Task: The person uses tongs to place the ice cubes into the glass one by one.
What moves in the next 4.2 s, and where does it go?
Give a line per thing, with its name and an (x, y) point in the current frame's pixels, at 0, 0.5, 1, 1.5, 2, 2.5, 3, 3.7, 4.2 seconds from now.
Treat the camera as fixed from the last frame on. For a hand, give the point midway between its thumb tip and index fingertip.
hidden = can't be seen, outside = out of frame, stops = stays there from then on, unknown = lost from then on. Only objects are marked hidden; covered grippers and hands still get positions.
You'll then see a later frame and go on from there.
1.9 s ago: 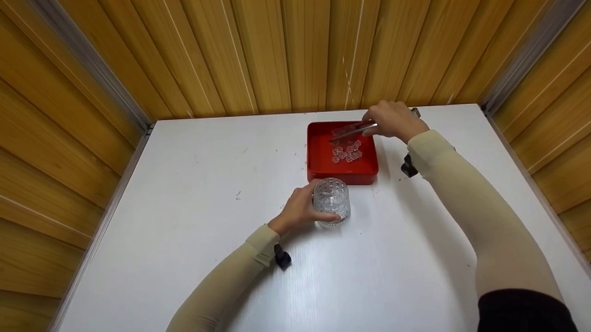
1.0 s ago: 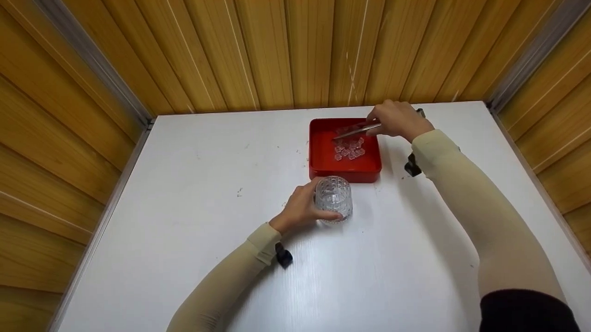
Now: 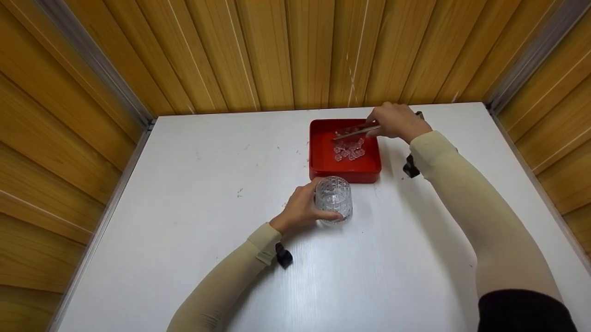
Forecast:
metal tongs: (368, 128) (367, 129) (365, 131) (365, 131) (361, 129) (362, 129) (366, 126) (374, 127) (379, 135)
right hand: (372, 135) (373, 136) (371, 138) (370, 138) (367, 137) (367, 137) (369, 135) (380, 136) (383, 145)

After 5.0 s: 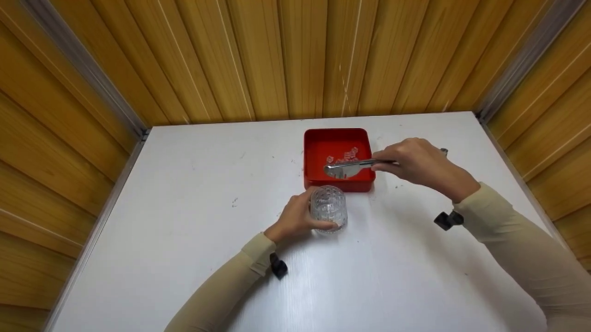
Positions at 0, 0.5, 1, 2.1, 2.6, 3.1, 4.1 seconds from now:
metal tongs: (373, 162) (369, 176) (366, 181) (366, 181) (367, 180) (367, 173) (361, 146)
right hand: (379, 171) (373, 186) (371, 192) (371, 190) (371, 188) (371, 183) (362, 154)

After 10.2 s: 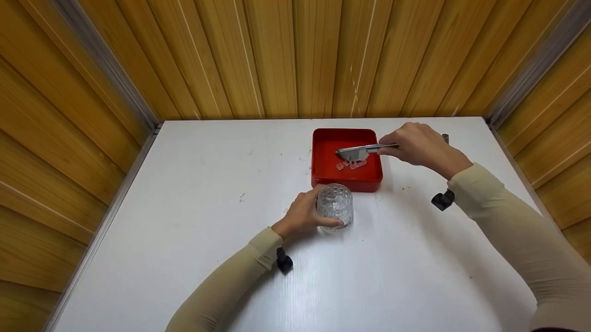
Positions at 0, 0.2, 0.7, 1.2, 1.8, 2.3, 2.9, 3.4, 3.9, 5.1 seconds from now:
metal tongs: (380, 147) (381, 149) (380, 155) (377, 165) (372, 175) (371, 177) (370, 178) (371, 178) (374, 175) (381, 156)
right hand: (387, 157) (387, 160) (385, 166) (383, 175) (378, 187) (377, 190) (376, 189) (377, 189) (378, 186) (385, 167)

